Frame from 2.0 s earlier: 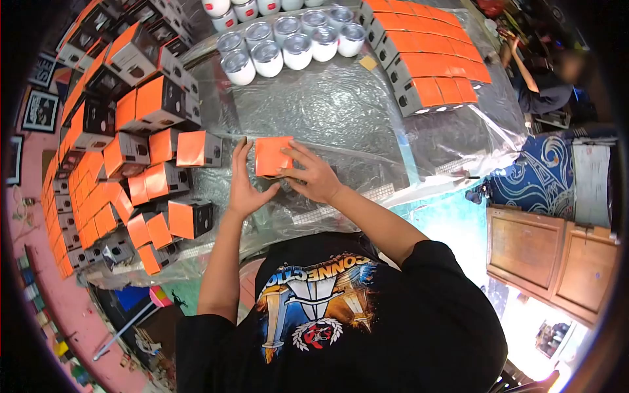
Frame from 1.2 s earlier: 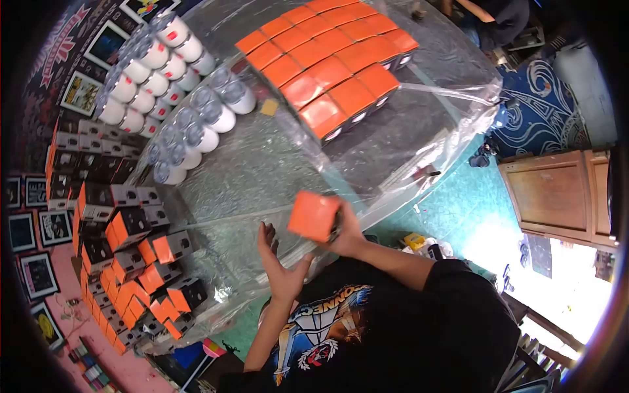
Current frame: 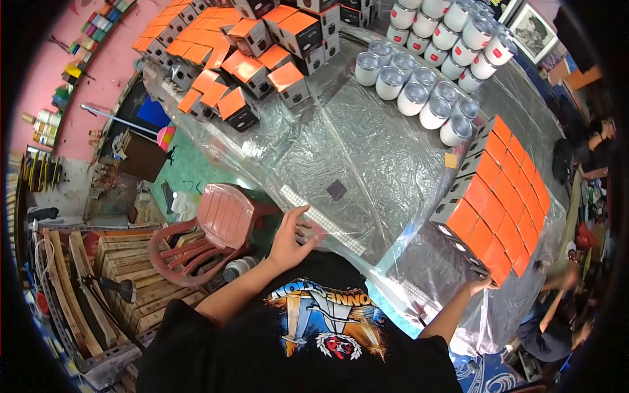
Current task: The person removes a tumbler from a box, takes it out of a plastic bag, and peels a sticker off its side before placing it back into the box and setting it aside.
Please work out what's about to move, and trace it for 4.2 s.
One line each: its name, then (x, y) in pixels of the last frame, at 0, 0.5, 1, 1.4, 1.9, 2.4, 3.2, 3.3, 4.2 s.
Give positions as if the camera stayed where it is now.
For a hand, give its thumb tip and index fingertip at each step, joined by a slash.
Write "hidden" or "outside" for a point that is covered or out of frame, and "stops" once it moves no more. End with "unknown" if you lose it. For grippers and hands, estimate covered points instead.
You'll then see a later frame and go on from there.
white tumbler with red logo: (367, 69) (367, 69) (367, 69) (364, 67) (304, 135) (302, 182) (306, 212) (304, 213) (303, 223)
clear sticker film: hidden hidden (348, 58) (343, 82) (334, 124) (322, 180) (316, 222) (315, 224) (313, 233)
left hand: (315, 238)/(307, 207) (269, 183)/(266, 168) (235, 183)/(235, 181) (220, 191)/(219, 190) (254, 146)/(253, 114) (287, 175)/(307, 167) (289, 216)/(314, 195) (291, 217)/(310, 193) (295, 224)/(311, 202)
right hand: (491, 274)/(501, 283) (481, 237)/(509, 250) (357, 51)/(372, 36) (354, 66)/(372, 51) (310, 122)/(331, 114) (305, 194)/(339, 167) (300, 244)/(326, 207) (297, 245)/(323, 209) (299, 251)/(322, 218)

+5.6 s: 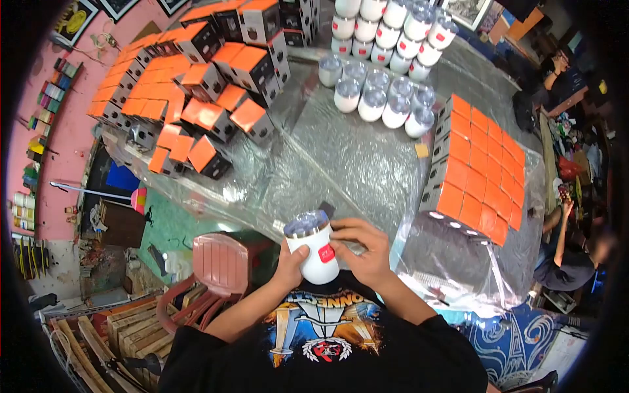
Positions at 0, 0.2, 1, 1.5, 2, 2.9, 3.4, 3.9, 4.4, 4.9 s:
white tumbler with red logo: (313, 248) (311, 245) (311, 246) (310, 247) (306, 243) (234, 248) (204, 222) (245, 171) (343, 174) (344, 175)
orange-topped tumbler box: (164, 162) (164, 162) (164, 162) (164, 162) (164, 162) (164, 162) (164, 162) (164, 162) (164, 162) (147, 168)
clear sticker film: (326, 253) (327, 250) (328, 259) (325, 257) (314, 239) (247, 235) (226, 190) hidden hidden hidden
left hand: (306, 246)/(310, 223) (306, 244)/(304, 221) (301, 254)/(305, 217) (300, 249)/(313, 219) (285, 226)/(314, 222) (213, 242)/(230, 236) (195, 218)/(198, 214) (244, 180)/(234, 154) (173, 169)/(142, 170) (154, 171)/(128, 173)
right hand: (335, 243)/(337, 228) (333, 239)/(333, 233) (334, 248)/(337, 239) (328, 250)/(336, 245) (322, 258)/(325, 252) (240, 228)/(246, 225) (227, 195)/(230, 180) (243, 200)/(254, 166) (324, 176)/(359, 167) (335, 183)/(373, 179)

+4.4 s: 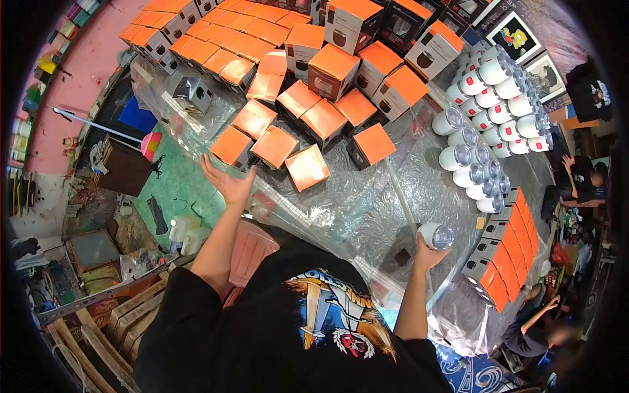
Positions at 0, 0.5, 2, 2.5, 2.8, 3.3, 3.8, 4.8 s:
orange-topped tumbler box: (233, 148) (216, 155) (384, 292) (388, 291) (385, 295) (382, 291) (390, 278) (403, 227)
left hand: (252, 166)/(205, 156) (231, 168)/(186, 157) (377, 308)/(392, 282) (377, 306)/(393, 279) (371, 307)/(392, 278) (366, 303)/(389, 275) (374, 290)/(388, 263) (394, 241)/(394, 209)
right hand: (420, 234)/(449, 236) (431, 246)/(461, 256) (390, 297)/(397, 277) (395, 297)/(401, 279) (396, 295)/(399, 284) (391, 289)/(395, 284) (415, 271)/(420, 261) (408, 258)/(413, 248)

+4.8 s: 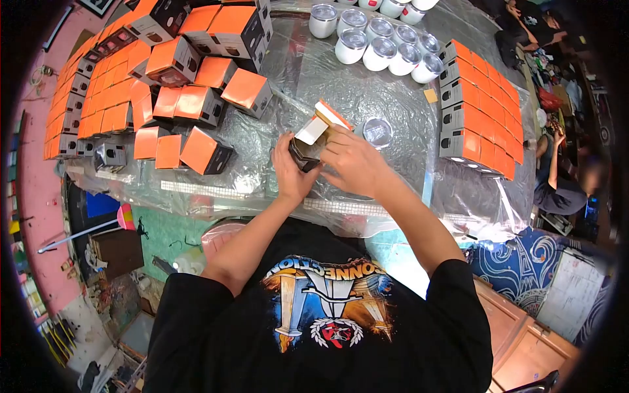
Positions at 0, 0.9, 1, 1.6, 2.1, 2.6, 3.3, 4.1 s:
orange-topped tumbler box: (311, 145) (314, 149) (313, 148) (314, 145) (315, 131) stops
translucent plastic bag: hidden hidden hidden (308, 152) (348, 169) (355, 208) (360, 211) (346, 196)
left hand: (320, 164)/(291, 134) (325, 169)/(300, 136) (325, 169)/(299, 136) (325, 168)/(297, 133) (321, 157)/(283, 125) (337, 232)/(316, 190) (311, 212)/(321, 204) (322, 187)/(342, 175)
right hand: (331, 173)/(327, 160) (322, 146)/(315, 117) (325, 155)/(318, 140) (321, 157)/(318, 151) (381, 171)/(389, 157) (394, 202)/(390, 181) (390, 227)/(382, 193) (375, 218)/(371, 216)

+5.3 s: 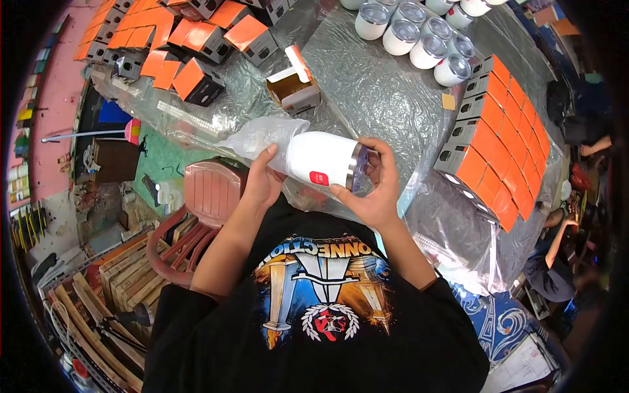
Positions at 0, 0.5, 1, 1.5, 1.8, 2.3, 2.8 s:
white tumbler with red logo: (327, 161) (320, 168) (320, 168) (314, 172) (315, 169) (313, 173) (338, 156)
translucent plastic bag: (263, 140) (258, 148) (259, 146) (249, 140) (259, 142) (266, 134) (302, 115)
left hand: (270, 143)/(282, 133) (282, 155)/(295, 143) (302, 168)/(304, 148) (299, 162)/(289, 142) (316, 185)/(306, 155) (318, 190)/(313, 147) (320, 175)/(292, 162)
right hand: (332, 187)/(359, 142) (325, 193)/(352, 154) (335, 188)/(346, 162) (311, 207)/(347, 167) (320, 205)/(347, 165) (330, 199)/(339, 171) (326, 194)/(374, 164)

